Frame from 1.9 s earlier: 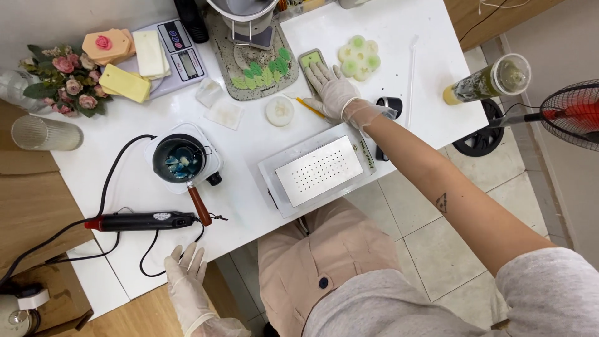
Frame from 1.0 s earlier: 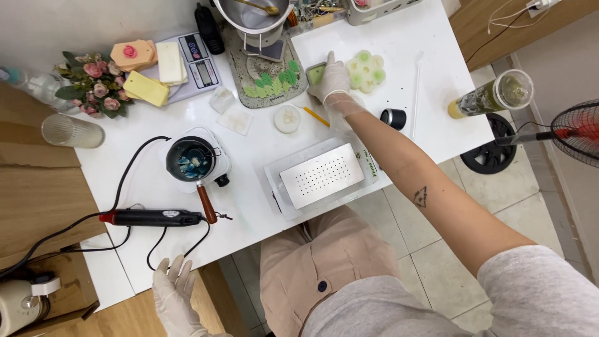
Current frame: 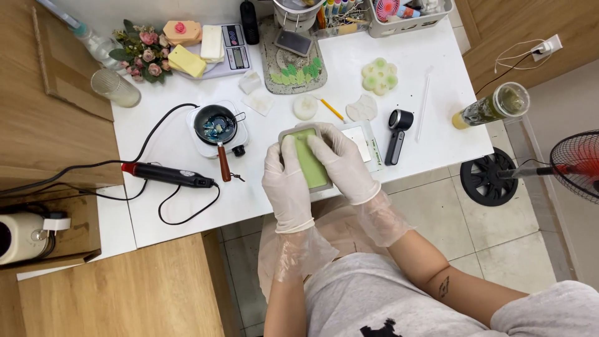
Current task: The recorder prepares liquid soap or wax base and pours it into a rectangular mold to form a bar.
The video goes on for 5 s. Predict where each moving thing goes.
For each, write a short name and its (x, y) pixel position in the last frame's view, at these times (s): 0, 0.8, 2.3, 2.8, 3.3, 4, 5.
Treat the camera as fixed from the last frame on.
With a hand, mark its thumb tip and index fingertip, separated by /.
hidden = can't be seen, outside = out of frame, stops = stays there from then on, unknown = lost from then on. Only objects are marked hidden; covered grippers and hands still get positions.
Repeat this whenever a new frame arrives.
gray rectangular silicone mold: (307, 159) (299, 177) (315, 197) (314, 155) (309, 175) (314, 173) (336, 180)
green rectangular wax bar: (308, 159) (299, 175) (314, 195) (315, 154) (309, 172) (322, 163) (336, 181)
left hand: (290, 140)/(294, 141) (266, 155)/(286, 152) (283, 151)/(305, 147) (283, 163)/(306, 160) (261, 164)/(287, 158) (274, 159)/(305, 157) (334, 198)/(325, 156)
right hand: (310, 142)/(305, 130) (318, 146)/(303, 149) (323, 139)/(304, 155) (353, 125)/(336, 130) (340, 131)/(328, 142) (339, 128)/(316, 140) (367, 107)/(331, 137)

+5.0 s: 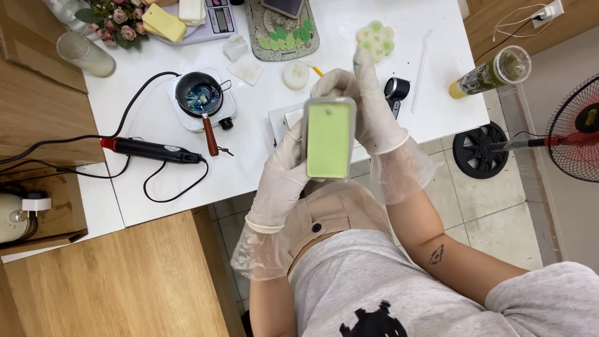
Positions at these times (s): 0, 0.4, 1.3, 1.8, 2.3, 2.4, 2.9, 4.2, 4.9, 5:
gray rectangular silicone mold: (328, 138) (316, 126) (312, 134) (309, 133) (305, 135) (305, 137) (305, 139) (322, 109) (330, 113) (340, 110)
green rectangular wax bar: (328, 140) (317, 128) (314, 136) (311, 133) (305, 132) (304, 135) (314, 84) (283, 135) (266, 162) (266, 162)
left hand: (327, 159)/(318, 116) (320, 137)/(279, 85) (299, 118)/(293, 91) (293, 111)/(291, 97) (288, 110)/(290, 100) (287, 114)/(291, 102) (291, 119)/(292, 106) (246, 128)/(288, 104) (240, 161)/(255, 129) (237, 160)/(254, 129)
right hand: (362, 56)/(323, 94) (339, 106)/(320, 100) (325, 110)/(310, 89) (320, 105)/(308, 94) (312, 120)/(300, 95) (310, 123)/(296, 106) (337, 97)/(322, 93) (348, 115)/(352, 83) (342, 117)/(349, 95) (352, 114)/(356, 93)

